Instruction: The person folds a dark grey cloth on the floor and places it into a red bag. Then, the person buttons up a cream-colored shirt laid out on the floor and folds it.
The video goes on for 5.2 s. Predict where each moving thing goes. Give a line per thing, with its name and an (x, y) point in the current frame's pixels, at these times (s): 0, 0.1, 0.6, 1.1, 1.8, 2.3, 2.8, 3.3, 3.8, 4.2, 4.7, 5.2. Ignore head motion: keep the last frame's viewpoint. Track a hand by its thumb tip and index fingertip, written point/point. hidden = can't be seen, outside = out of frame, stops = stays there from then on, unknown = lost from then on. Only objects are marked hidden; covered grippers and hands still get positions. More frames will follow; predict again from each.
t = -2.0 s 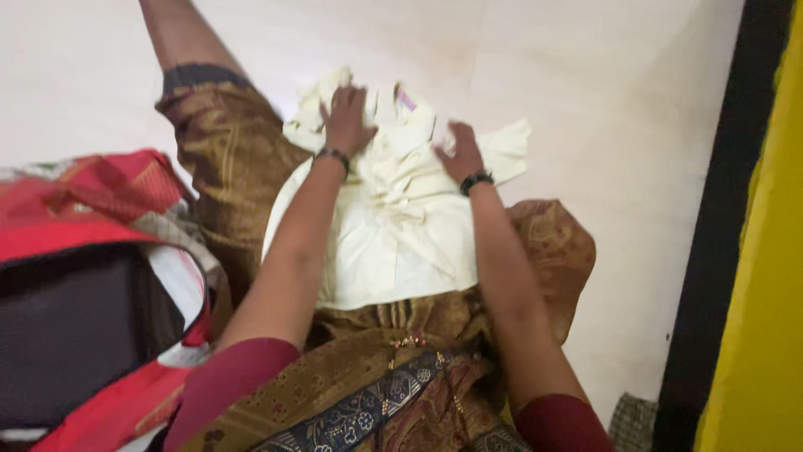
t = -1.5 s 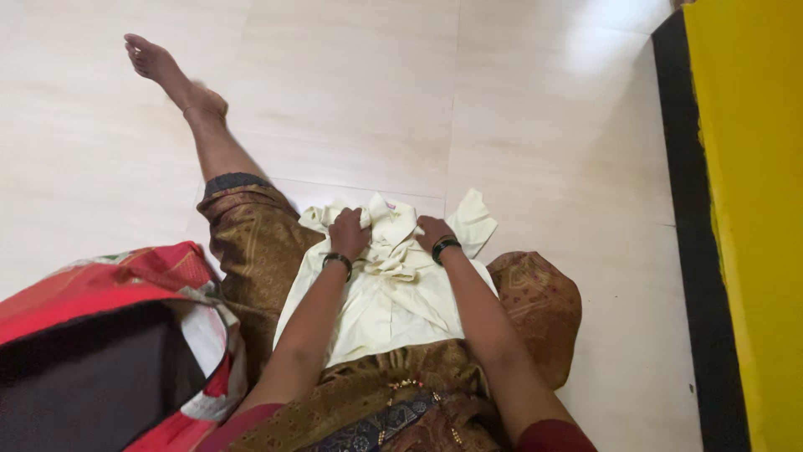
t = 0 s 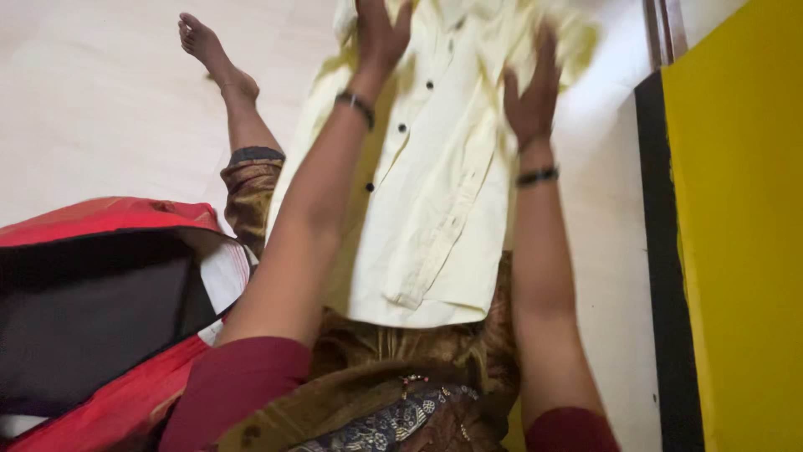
cream short-sleeved shirt: (420, 151) (411, 166) (397, 134) (398, 141) (418, 171) (417, 166) (415, 166) (411, 169) (411, 171) (420, 175) stops
left hand: (407, 18)/outside (393, 84)/(378, 58) (365, 218)/(362, 203) (350, 221)/(343, 206) (375, 250)/(376, 204) (378, 247)/(383, 230) (375, 243)/(381, 228) (358, 239)/(372, 228) (364, 231)/(371, 220) (367, 239)/(366, 215) (359, 240)/(361, 229) (373, 244)/(366, 237)
right hand: (509, 67)/(546, 32) (486, 137)/(501, 115) (431, 242)/(435, 223) (440, 238)/(438, 227) (450, 245)/(471, 235) (459, 239)/(464, 236) (420, 247)/(420, 235) (461, 255)/(464, 248) (470, 241)/(480, 240) (484, 236)/(495, 243) (450, 237)/(462, 223) (415, 267)/(423, 246)

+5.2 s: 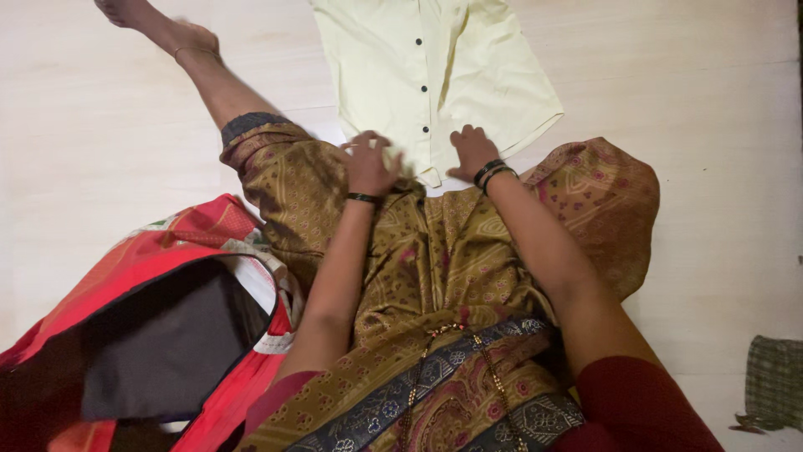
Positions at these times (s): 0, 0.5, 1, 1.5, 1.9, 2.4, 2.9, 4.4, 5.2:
left hand: (399, 159)/(390, 152) (424, 176)/(422, 171) (429, 190)/(426, 188) (427, 166)/(424, 164) (447, 182)/(440, 175) (443, 186)/(441, 183) (431, 177)/(430, 177) (438, 129)/(437, 128) (442, 127)/(444, 125)
right hand: (453, 171)/(457, 144) (454, 162)/(459, 153) (462, 150)/(468, 144) (455, 170)/(449, 158) (471, 160)/(467, 151) (455, 184)/(447, 161) (464, 170)/(462, 165) (443, 127)/(445, 111) (449, 124)/(454, 107)

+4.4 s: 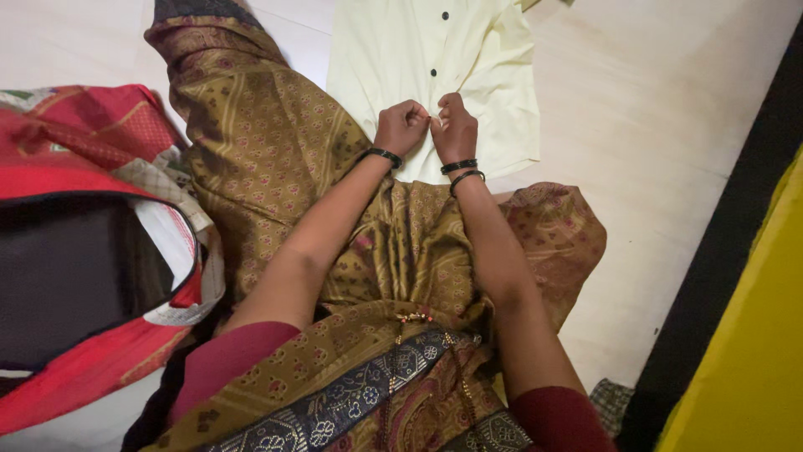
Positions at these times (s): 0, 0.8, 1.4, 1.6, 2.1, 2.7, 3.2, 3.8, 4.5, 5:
cream short-sleeved shirt: (437, 53) (434, 53) (434, 55) (432, 60) (428, 69) (430, 65) (428, 66) (428, 66) (427, 68) (423, 73)
left hand: (425, 117)/(424, 115) (429, 116)/(430, 115) (426, 116)/(425, 116) (428, 127)/(422, 112) (408, 166)/(403, 134) (421, 124)/(420, 118) (419, 117)/(418, 117) (419, 116)/(421, 116) (421, 116)/(413, 114) (391, 137)/(386, 109)
right hand: (433, 118)/(442, 103) (438, 117)/(451, 103) (439, 123)/(452, 110) (449, 120)/(454, 113) (448, 155)/(446, 153) (442, 120)/(452, 128) (427, 121)/(433, 118) (435, 117)/(431, 119) (430, 121)/(429, 120) (462, 142)/(456, 135)

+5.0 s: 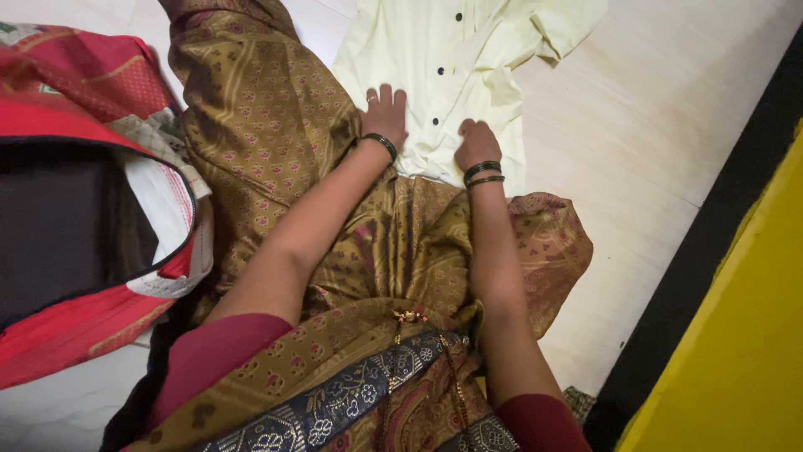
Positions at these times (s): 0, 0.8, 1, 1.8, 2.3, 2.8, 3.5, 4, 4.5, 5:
cream short-sleeved shirt: (442, 69) (445, 78) (448, 84) (450, 82) stops
left hand: (399, 129)/(398, 100) (402, 136)/(406, 132) (395, 150)/(393, 148) (425, 132)/(424, 127) (421, 122)/(425, 124) (418, 117)/(424, 118) (429, 156)/(431, 115) (424, 167)/(436, 93) (422, 166)/(432, 95) (425, 130)/(430, 110)
right hand: (468, 145)/(463, 137) (476, 161)/(465, 152) (468, 168)/(463, 172) (437, 126)/(446, 113) (467, 119)/(476, 100) (476, 119)/(471, 89) (477, 111)/(496, 81) (469, 122)/(469, 106) (448, 136)/(463, 121) (450, 128)/(464, 119)

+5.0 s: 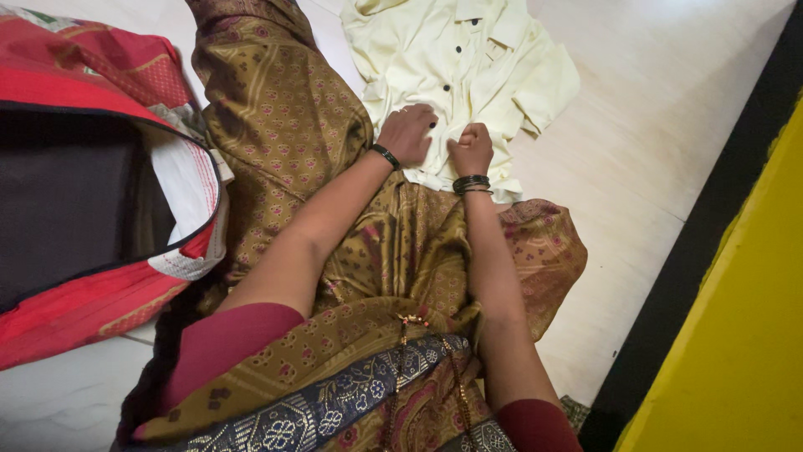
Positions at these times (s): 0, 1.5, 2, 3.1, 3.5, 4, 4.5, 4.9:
cream short-sleeved shirt: (452, 90) (449, 82) (449, 81) (452, 96) (447, 102) (443, 105) (439, 112) (446, 109)
left hand: (427, 140)/(433, 120) (435, 131)/(435, 128) (435, 130)/(435, 126) (430, 135)/(423, 138) (428, 141)/(423, 132) (394, 159)/(403, 121) (423, 168)/(418, 153) (417, 175)/(414, 161)
right hand: (451, 140)/(465, 131) (438, 131)/(450, 125) (438, 131)/(449, 126) (436, 142)/(445, 137) (453, 145)/(455, 138) (476, 180)/(475, 178) (457, 134)/(474, 112) (483, 128)/(479, 122)

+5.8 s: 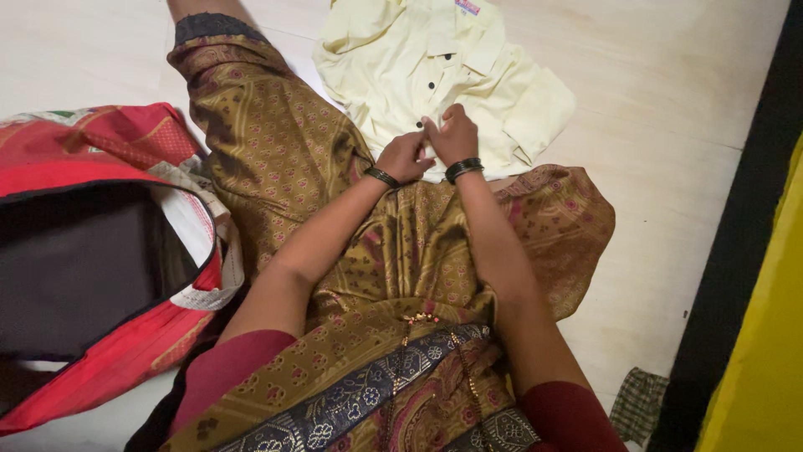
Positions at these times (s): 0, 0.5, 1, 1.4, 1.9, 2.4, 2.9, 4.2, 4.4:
left hand: (432, 162)/(429, 142) (416, 120)/(419, 118) (428, 109)/(426, 109) (437, 117)/(437, 115) (438, 117)/(438, 115) (439, 117)/(440, 114) (435, 116)/(438, 123) (430, 122)/(427, 123) (427, 124)/(425, 127)
right hand: (434, 121)/(448, 119) (453, 121)/(466, 128) (449, 120)/(453, 119) (445, 121)/(450, 119) (449, 118)/(448, 116) (442, 123)/(445, 113) (434, 126)/(443, 95) (436, 130)/(446, 116) (431, 133)/(440, 119)

